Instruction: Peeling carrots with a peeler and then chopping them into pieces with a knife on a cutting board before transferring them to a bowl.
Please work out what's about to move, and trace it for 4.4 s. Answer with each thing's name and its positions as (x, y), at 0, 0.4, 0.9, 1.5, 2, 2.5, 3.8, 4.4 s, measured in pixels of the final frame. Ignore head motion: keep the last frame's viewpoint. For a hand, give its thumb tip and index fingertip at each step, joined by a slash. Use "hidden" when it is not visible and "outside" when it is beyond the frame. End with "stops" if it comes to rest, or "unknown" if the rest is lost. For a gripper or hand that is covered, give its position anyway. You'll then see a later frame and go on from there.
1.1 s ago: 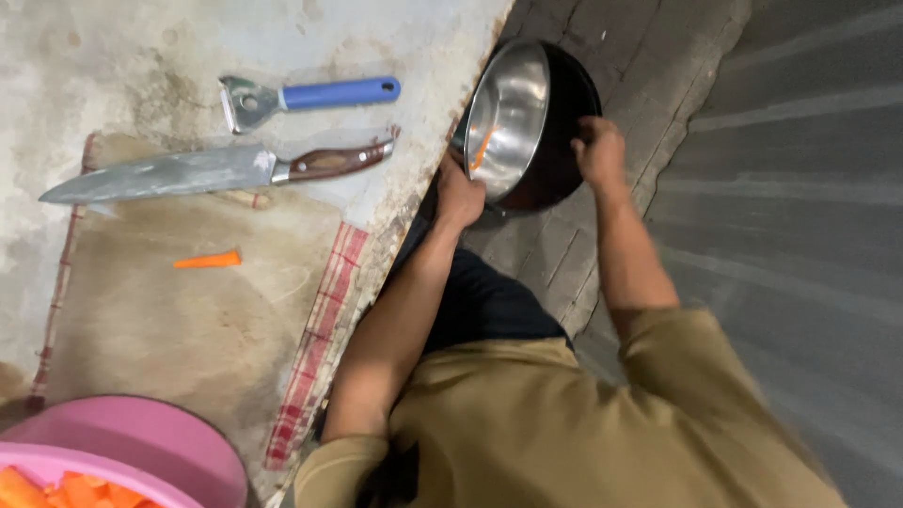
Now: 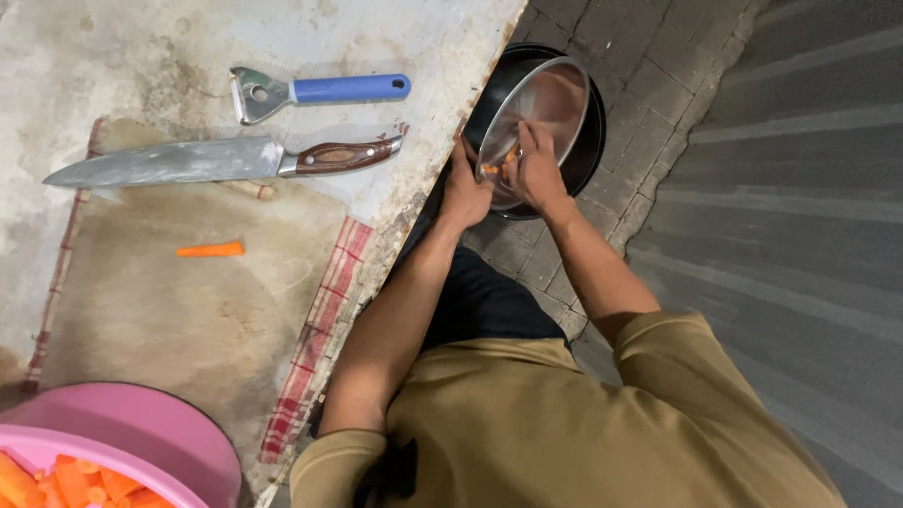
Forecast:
stainless steel bowl: (533, 130) (530, 127) (536, 115) (546, 98) (568, 128) (68, 179) (236, 123) (206, 325)
pink plastic basin: (110, 454) (110, 454) (110, 454) (110, 454) (110, 454) (110, 454) (122, 406) outside
pile of chopped carrots: (73, 485) (73, 485) (73, 485) (73, 485) (73, 485) (73, 485) (128, 489) outside
left hand: (491, 175)/(460, 134) (488, 182)/(461, 133) (489, 173)/(465, 118) (493, 164)/(468, 105) (473, 243)/(456, 174) (65, 375)/(115, 309) outside outside
right hand: (513, 159)/(522, 121) (491, 173)/(494, 153) (489, 166)/(486, 154) (536, 176)/(539, 168) (475, 156)/(486, 150) (307, 264)/(308, 250) (254, 89)/(277, 78) (136, 343)/(136, 303)

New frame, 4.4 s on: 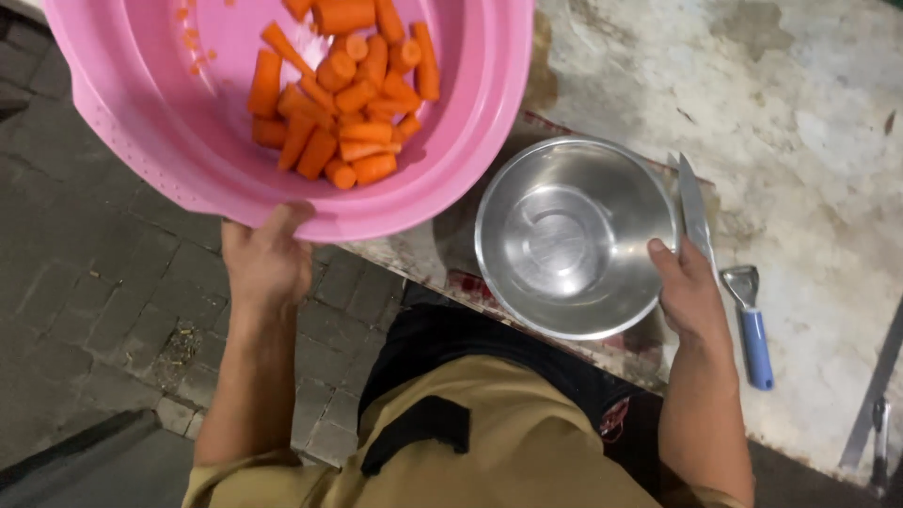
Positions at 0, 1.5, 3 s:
stainless steel bowl: (576, 237) (544, 272) (544, 272)
pink plastic basin: (299, 82) (562, 81) (522, 111)
pile of chopped carrots: (343, 96) (521, 87) (524, 131)
left hand: (315, 200)/(267, 148) (464, 197)/(459, 144) (464, 217)/(446, 194)
right hand: (649, 233)/(653, 223) (510, 176)/(548, 72) (545, 240)/(567, 186)

